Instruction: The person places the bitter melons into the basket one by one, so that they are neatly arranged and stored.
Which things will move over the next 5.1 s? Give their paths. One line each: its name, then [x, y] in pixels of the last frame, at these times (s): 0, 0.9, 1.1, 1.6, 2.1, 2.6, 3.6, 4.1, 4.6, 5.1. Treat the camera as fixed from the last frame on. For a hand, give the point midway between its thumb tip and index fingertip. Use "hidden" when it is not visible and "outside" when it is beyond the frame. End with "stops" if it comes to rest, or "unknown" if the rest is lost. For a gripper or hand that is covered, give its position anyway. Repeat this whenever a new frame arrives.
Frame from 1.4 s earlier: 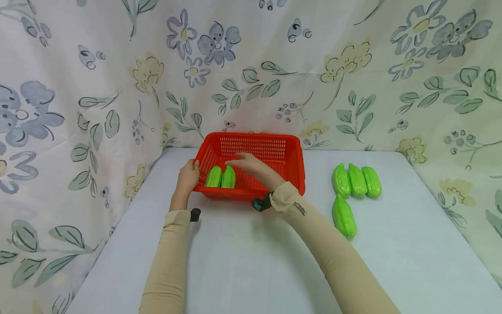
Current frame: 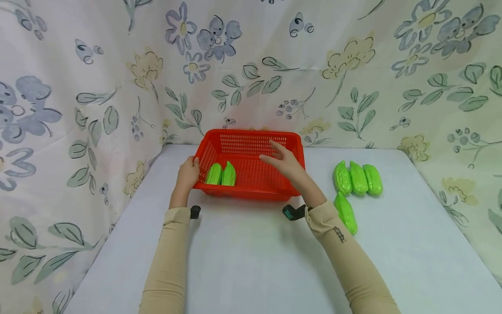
green bitter melon: [343, 178] [343, 178] [343, 178] [343, 178] [343, 178] [343, 178] [339, 177] [341, 175] [343, 169] [336, 164]
right hand: [265, 147] [299, 148] [309, 149] [330, 151] [343, 157] [343, 161] [343, 173] [345, 170] [348, 165] [341, 160]

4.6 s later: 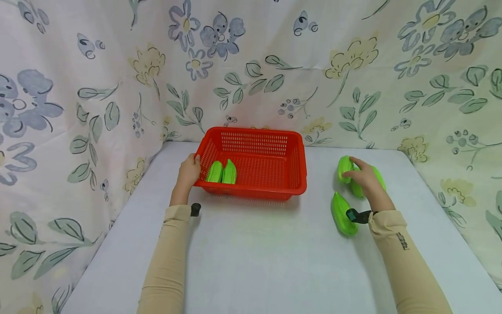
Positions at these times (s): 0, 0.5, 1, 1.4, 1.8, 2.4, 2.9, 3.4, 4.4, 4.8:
green bitter melon: [345, 169] [338, 164] [332, 158] [326, 154] [320, 151] [303, 147] [291, 148] [279, 148] [256, 153] [250, 160]
right hand: [349, 165] [343, 159] [337, 153] unknown

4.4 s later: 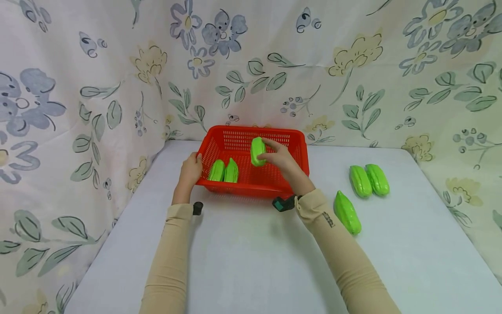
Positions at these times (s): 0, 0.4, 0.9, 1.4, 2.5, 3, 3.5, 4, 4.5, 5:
green bitter melon: [258, 152] [252, 159] [248, 169] [246, 174] stops
right hand: [259, 147] [251, 154] [245, 164] [242, 170] [242, 171] [244, 171] [249, 167] [253, 158] [266, 150] [283, 147]

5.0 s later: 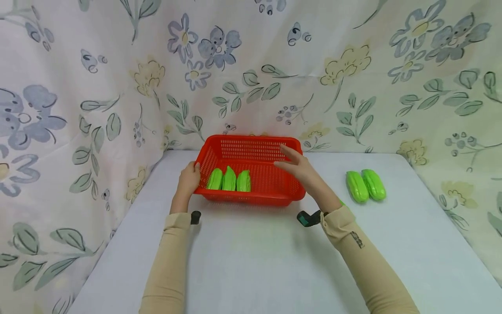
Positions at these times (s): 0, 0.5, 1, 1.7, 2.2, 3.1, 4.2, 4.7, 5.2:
green bitter melon: [357, 187] [357, 187] [357, 187] [357, 187] [357, 187] [360, 186] [358, 173] [343, 165] [321, 158]
right hand: [278, 153] [298, 150] [323, 156] [358, 169] [363, 173] [362, 182] [362, 172] [347, 162] [325, 157]

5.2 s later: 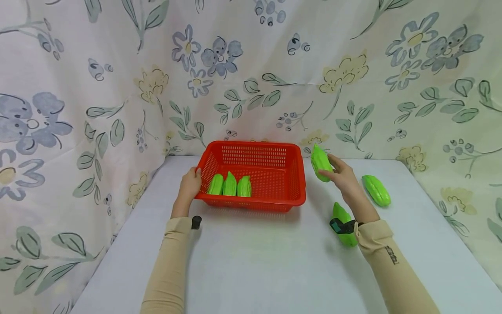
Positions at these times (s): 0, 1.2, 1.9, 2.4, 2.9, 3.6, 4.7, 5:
green bitter melon: [321, 163] [275, 162] [260, 169] [259, 181] [261, 187] stops
right hand: [325, 162] [276, 161] [261, 166] [257, 176] [257, 182] [254, 184] [256, 183] [260, 175]

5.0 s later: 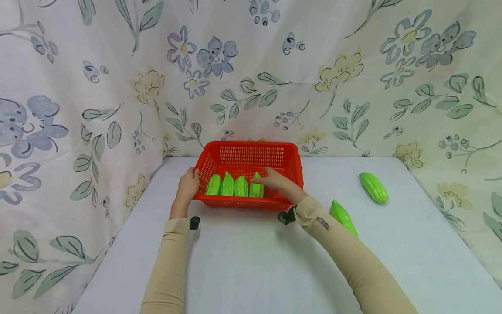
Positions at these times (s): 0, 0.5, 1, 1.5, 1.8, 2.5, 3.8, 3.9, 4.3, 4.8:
right hand: [257, 175] [266, 168] [279, 161] [299, 155] [312, 154] [343, 159] [377, 183] [377, 184] [380, 185] [379, 178]

